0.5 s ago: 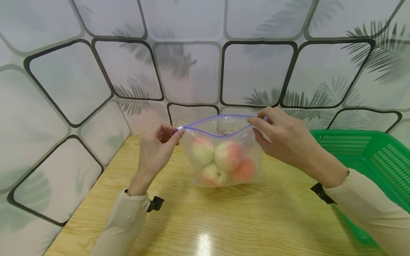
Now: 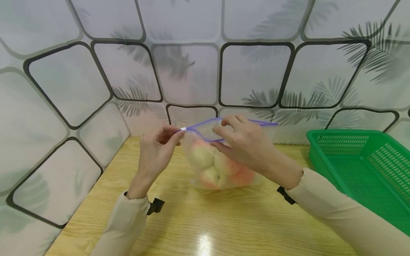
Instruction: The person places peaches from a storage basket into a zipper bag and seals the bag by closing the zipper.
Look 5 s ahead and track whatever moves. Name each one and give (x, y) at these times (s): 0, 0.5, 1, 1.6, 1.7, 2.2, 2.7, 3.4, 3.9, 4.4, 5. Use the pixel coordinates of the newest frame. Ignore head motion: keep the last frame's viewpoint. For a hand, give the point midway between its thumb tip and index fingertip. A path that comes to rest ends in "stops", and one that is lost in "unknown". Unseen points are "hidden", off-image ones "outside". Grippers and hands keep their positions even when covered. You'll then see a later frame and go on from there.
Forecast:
clear zipper bag of peaches with purple seal: (221, 158) (223, 172) (215, 172) (207, 176) (207, 176) (207, 174) (193, 166) (204, 176) (215, 172) (219, 166) (220, 168)
left hand: (182, 133) (187, 140) (175, 140) (165, 154) (174, 156) (187, 177) (172, 151) (195, 151) (183, 139) (184, 131) (177, 143)
right hand: (215, 138) (204, 136) (220, 153) (245, 163) (246, 163) (250, 161) (255, 156) (232, 147) (244, 137) (257, 134) (269, 146)

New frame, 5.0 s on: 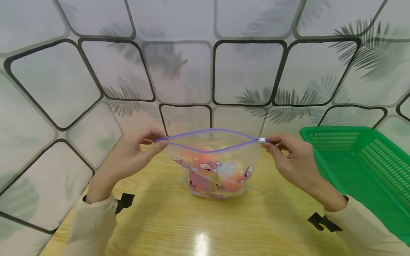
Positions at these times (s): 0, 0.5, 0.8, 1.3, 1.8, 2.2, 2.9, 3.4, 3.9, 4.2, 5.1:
clear zipper bag of peaches with purple seal: (215, 167) (218, 183) stops
left hand: (170, 143) (249, 148) (247, 147) (237, 149) (241, 154) (240, 157) (236, 159) (232, 157) stops
right hand: (263, 145) (251, 148) (249, 149) (251, 152) (259, 155) (260, 159) (260, 158) (259, 161) (260, 163) stops

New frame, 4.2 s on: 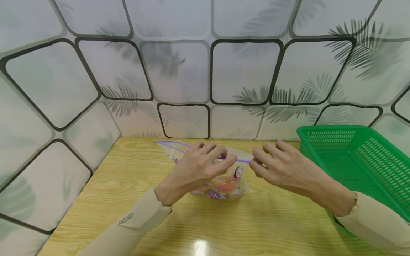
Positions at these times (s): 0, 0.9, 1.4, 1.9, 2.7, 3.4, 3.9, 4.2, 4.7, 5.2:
left hand: (227, 156) (227, 157) (224, 157) (223, 157) (221, 159) stops

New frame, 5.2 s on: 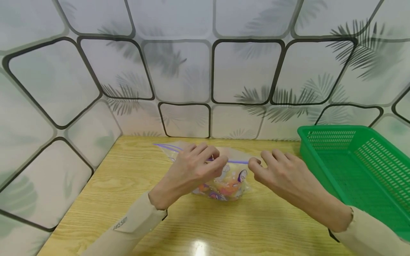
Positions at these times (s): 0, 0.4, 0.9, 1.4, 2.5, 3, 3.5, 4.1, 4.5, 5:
left hand: (220, 159) (220, 160) (220, 160) (214, 160) (214, 164) (212, 163) (211, 164) (209, 164) (209, 164) (204, 163)
right hand: (258, 165) (259, 165) (259, 167) (260, 168) (265, 171) (265, 170) (265, 170) (268, 164) stops

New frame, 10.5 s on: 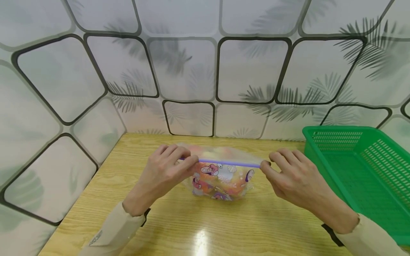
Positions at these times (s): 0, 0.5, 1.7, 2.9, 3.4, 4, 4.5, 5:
left hand: (197, 163) (196, 163) (192, 162) (187, 159) (187, 161) (186, 161) (184, 159) (183, 159)

